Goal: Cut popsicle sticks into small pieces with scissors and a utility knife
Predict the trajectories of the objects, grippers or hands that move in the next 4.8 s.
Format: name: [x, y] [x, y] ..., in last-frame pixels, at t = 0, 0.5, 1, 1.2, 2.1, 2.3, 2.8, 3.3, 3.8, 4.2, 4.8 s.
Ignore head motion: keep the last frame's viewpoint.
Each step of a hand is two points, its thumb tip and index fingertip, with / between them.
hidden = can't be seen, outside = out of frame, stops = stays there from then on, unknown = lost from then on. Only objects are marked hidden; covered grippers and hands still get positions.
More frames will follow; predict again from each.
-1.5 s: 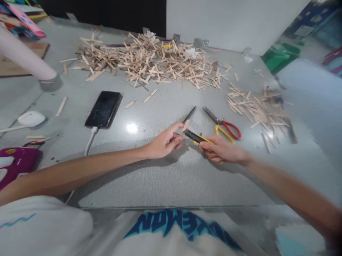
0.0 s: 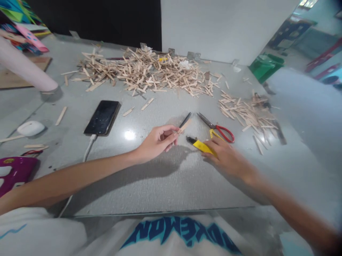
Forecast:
red and yellow handled scissors: [213, 127] [215, 127] [226, 128] [215, 147] hidden hidden [205, 155] [209, 153] [212, 155] [207, 156] [206, 156]
wooden popsicle stick: [184, 127] [188, 126] [184, 111] [189, 116] [182, 129] [180, 129] [175, 135] [182, 124] [179, 128] [178, 136] [179, 134]
left hand: [183, 135]/[181, 135] [180, 132]/[177, 132] [173, 114]/[173, 120] [178, 117]/[177, 125] [175, 128]/[174, 136] [176, 128]/[175, 135] [175, 135]/[168, 141] [184, 121]/[181, 132] [183, 130]/[170, 140] [179, 132]/[172, 140] [181, 128]/[173, 138]
right hand: [204, 150]/[202, 147] [222, 137]/[221, 136] [234, 134]/[216, 154] [224, 154]/[214, 172] unknown

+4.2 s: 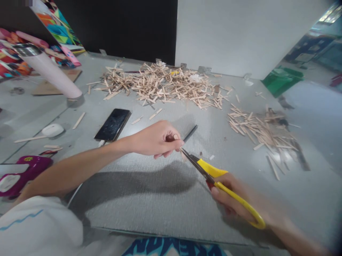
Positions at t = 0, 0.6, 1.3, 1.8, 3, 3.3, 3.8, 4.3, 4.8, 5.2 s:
wooden popsicle stick: [181, 151] [182, 150] [184, 145] [183, 145] [181, 147] [180, 147] [179, 150] [180, 149] [179, 153] [178, 149]
left hand: [183, 147]/[174, 155] [185, 143]/[175, 154] [194, 141]/[186, 149] [190, 141]/[184, 152] [193, 147]/[177, 158] [191, 144]/[179, 156] [194, 147]/[176, 157] [194, 145]/[183, 156] [190, 153]/[179, 163] [188, 146]/[173, 158]
right hand: [208, 194]/[223, 203] [202, 190]/[220, 202] [203, 184]/[223, 205] [205, 183]/[220, 204] [204, 183]/[230, 212] [207, 181]/[226, 207] [204, 181]/[221, 206] [201, 182]/[224, 210] [213, 182]/[228, 207] [206, 176]/[223, 204]

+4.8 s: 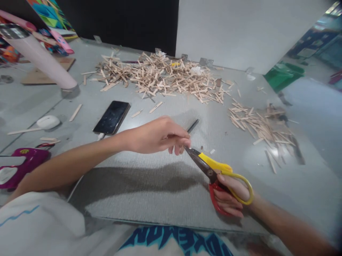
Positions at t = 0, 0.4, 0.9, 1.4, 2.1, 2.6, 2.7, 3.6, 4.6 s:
red and yellow handled scissors: [213, 176] [208, 172] [208, 170] [209, 172] [207, 174] [209, 176] [209, 176] [207, 170] [205, 174]
left hand: [194, 146]/[182, 156] [191, 139]/[176, 152] [190, 135]/[180, 148] [190, 134]/[186, 146] [195, 137]/[189, 147] [194, 140]/[183, 151] [193, 140]/[181, 152] [195, 132]/[189, 141] [191, 132]/[190, 143]
right hand: [214, 174]/[228, 198] [208, 169]/[223, 195] [212, 169]/[220, 197] [211, 173]/[220, 200] [202, 175]/[216, 202] [204, 178]/[227, 211] [206, 179]/[228, 212] [200, 176]/[214, 192] [195, 177]/[211, 197]

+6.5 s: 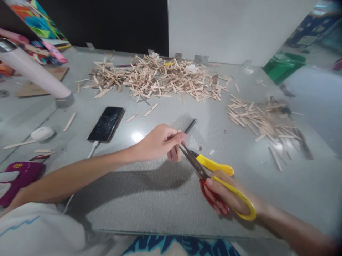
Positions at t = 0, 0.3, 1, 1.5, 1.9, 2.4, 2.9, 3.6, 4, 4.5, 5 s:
red and yellow handled scissors: [205, 176] [203, 177] [205, 177] [206, 176] [210, 175] [207, 175] [206, 174] [205, 169] [205, 174] [205, 175] [204, 178]
wooden popsicle stick: [178, 147] [179, 148] [177, 148] [176, 149] [177, 149] [177, 142] [176, 150] [176, 137] [179, 145] stops
left hand: [190, 136]/[185, 148] [189, 136]/[185, 149] [191, 140]/[183, 152] [188, 144]/[177, 156] [190, 146]/[185, 156] [188, 127]/[183, 140] [195, 144]/[188, 153] [182, 121]/[181, 134] [191, 130]/[183, 145] [191, 131]/[188, 144] [190, 134]/[187, 148]
right hand: [202, 179]/[216, 204] [193, 186]/[215, 203] [194, 183]/[219, 195] [200, 180]/[228, 208] [206, 180]/[229, 197] [211, 175]/[218, 204] [206, 172]/[223, 199] [207, 170]/[206, 198] [205, 178]/[211, 205] [201, 180]/[213, 204] [197, 181]/[214, 201]

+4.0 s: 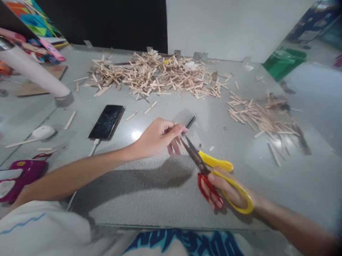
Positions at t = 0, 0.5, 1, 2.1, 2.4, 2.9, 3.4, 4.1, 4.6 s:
left hand: [191, 127]/[183, 142] [190, 128]/[187, 141] [189, 131]/[187, 145] [189, 128]/[188, 140] [188, 129]/[189, 141] [189, 130]/[189, 142] [190, 134]/[188, 146] [189, 125]/[189, 136] [189, 125]/[190, 137]
right hand: [204, 174]/[210, 200] [201, 175]/[212, 199] [197, 177]/[213, 196] [195, 176]/[213, 196] [190, 182]/[211, 196] [189, 181]/[208, 191] [191, 178]/[212, 193] [203, 170]/[216, 195] [198, 176]/[215, 196]

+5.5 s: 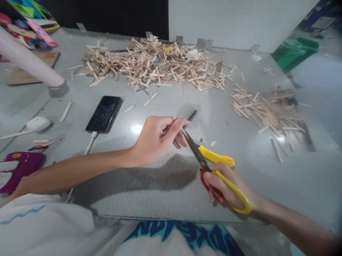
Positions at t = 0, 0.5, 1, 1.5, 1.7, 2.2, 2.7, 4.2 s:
wooden popsicle stick: [181, 133] [182, 133] [180, 134] [181, 135] [181, 136] [180, 134] [181, 136] [169, 150]
left hand: [190, 118]/[192, 128] [187, 120]/[193, 127] [188, 123]/[191, 130] [189, 123]/[192, 133] [189, 125]/[192, 135] [192, 124]/[189, 138] [192, 124]/[191, 136] [196, 138]/[187, 155]
right hand: [198, 172]/[215, 193] [195, 176]/[212, 191] [193, 178]/[214, 192] [192, 173]/[212, 192] [192, 175]/[215, 194] [197, 176]/[216, 192] [192, 174]/[213, 193] [209, 170]/[226, 196]

